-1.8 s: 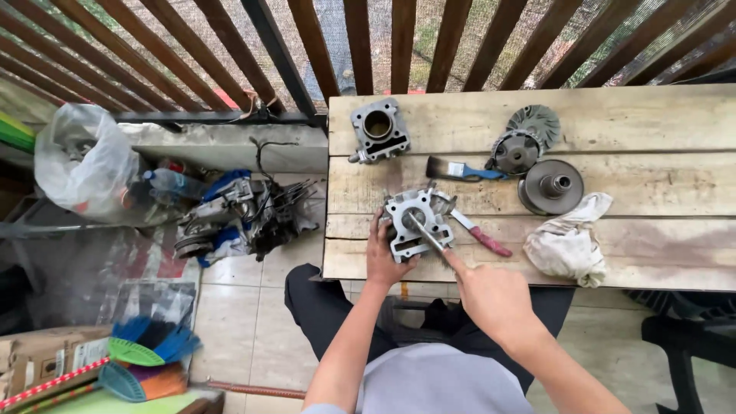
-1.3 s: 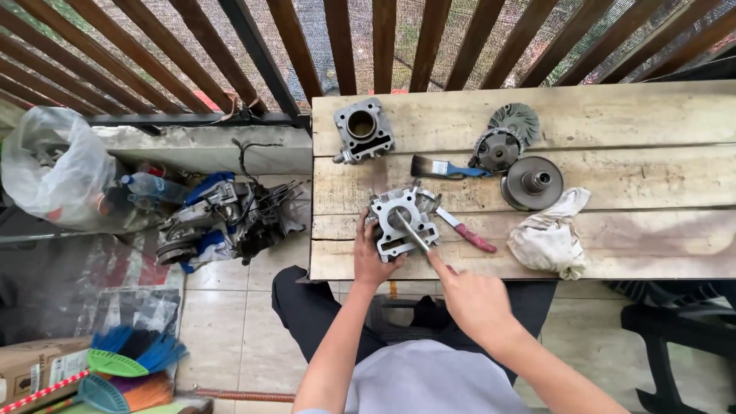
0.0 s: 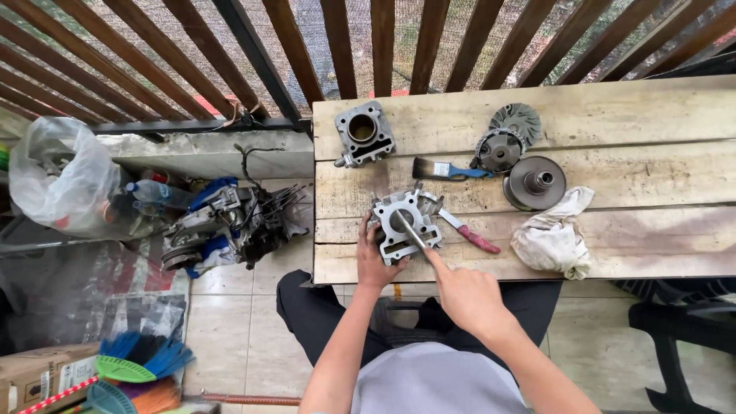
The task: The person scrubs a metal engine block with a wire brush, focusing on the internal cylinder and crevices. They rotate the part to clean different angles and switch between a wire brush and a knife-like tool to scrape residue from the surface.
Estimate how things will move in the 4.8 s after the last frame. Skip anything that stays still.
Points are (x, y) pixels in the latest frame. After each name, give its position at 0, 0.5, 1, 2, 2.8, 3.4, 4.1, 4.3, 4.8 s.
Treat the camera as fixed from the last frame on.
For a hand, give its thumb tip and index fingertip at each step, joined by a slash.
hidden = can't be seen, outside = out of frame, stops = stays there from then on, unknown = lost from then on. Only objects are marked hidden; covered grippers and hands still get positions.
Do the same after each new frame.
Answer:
red-handled wire brush: (423, 247) (416, 236) (415, 228) (430, 255) (428, 242) (424, 247) (430, 254) (425, 250) (401, 274)
right hand: (435, 274)/(427, 243) (439, 276)/(422, 238) (422, 258)/(420, 230) (441, 287)/(440, 259) (443, 269)/(430, 241) (439, 282)/(437, 255) (443, 285)/(448, 273) (445, 283)/(445, 281) (398, 314)/(408, 316)

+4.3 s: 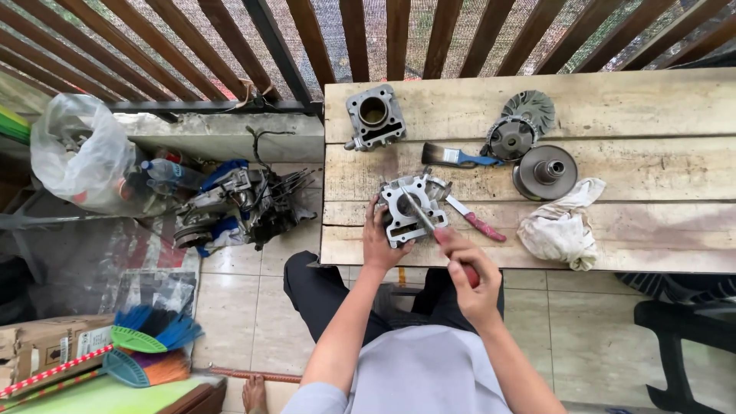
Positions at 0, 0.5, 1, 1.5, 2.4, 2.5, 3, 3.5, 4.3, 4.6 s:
red-handled wire brush: (434, 232) (408, 257) (417, 238) (409, 242) (441, 255) (445, 258) (442, 233) (436, 227) (429, 225) (448, 247)
left hand: (417, 237)/(385, 205) (414, 231)/(385, 201) (420, 238)/(388, 203) (403, 231)/(388, 203) (423, 235)/(391, 203) stops
right hand: (451, 265)/(452, 264) (403, 295)/(414, 298) (399, 278)/(415, 278) (392, 281)/(395, 280) (456, 340)/(449, 290) (459, 329)/(459, 288) (457, 270)/(452, 231) (449, 252)/(449, 231) (454, 264)/(440, 224) (464, 271)/(461, 250)

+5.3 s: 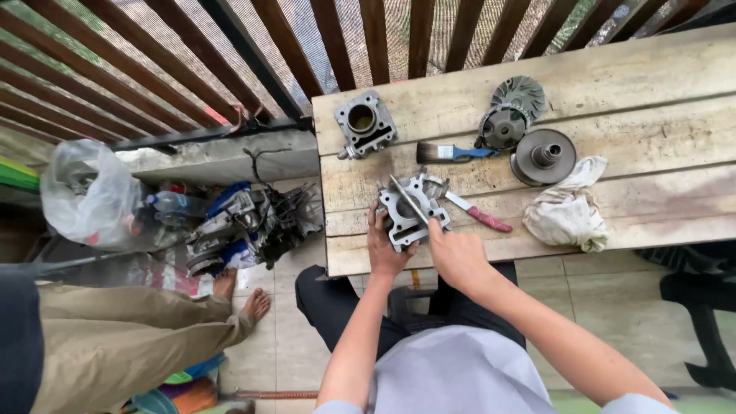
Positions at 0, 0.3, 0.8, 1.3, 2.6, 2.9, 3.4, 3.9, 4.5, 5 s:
red-handled wire brush: (427, 222) (426, 229) (422, 217) (424, 219) (464, 212) (512, 242) (462, 217) (484, 231) (442, 205) (441, 203)
left hand: (421, 241)/(385, 213) (420, 240)/(384, 213) (421, 239)/(386, 213) (421, 239)/(385, 212) (421, 242)/(389, 212) (420, 249)/(382, 208) (420, 215)/(379, 193) stops
right hand: (442, 248)/(439, 234) (443, 250)/(441, 237) (435, 239)/(437, 230) (431, 240)/(439, 231) (478, 230)/(479, 221) (506, 249)/(512, 238) (462, 226)/(475, 221) (476, 239)/(484, 221) (446, 217)/(457, 208) (442, 214)/(455, 207)

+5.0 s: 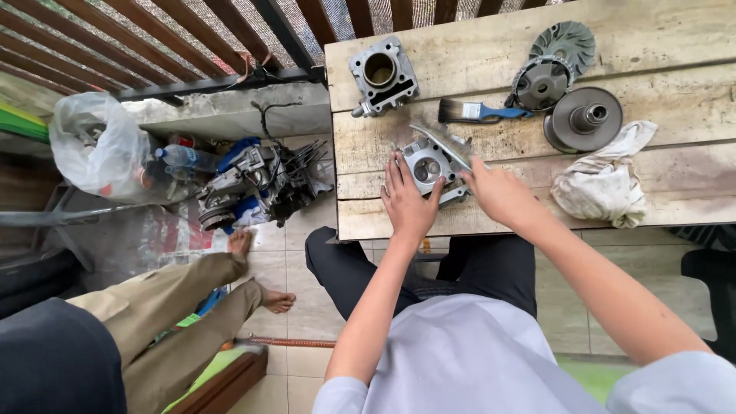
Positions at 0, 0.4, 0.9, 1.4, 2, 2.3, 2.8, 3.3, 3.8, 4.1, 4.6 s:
red-handled wire brush: (467, 167) (459, 156) (458, 143) (447, 132) (446, 124) (444, 126) (463, 125) (478, 129) (464, 132) (473, 134) (462, 139)
right hand: (467, 180)/(482, 172) (457, 168)/(475, 165) (461, 155)/(466, 151) (446, 133)/(471, 149) (447, 127)/(467, 141) (441, 122)/(466, 143) (462, 127)/(491, 148) (474, 123)/(501, 143) (464, 131)/(488, 154) (469, 138)/(489, 154) (462, 137)/(484, 153)

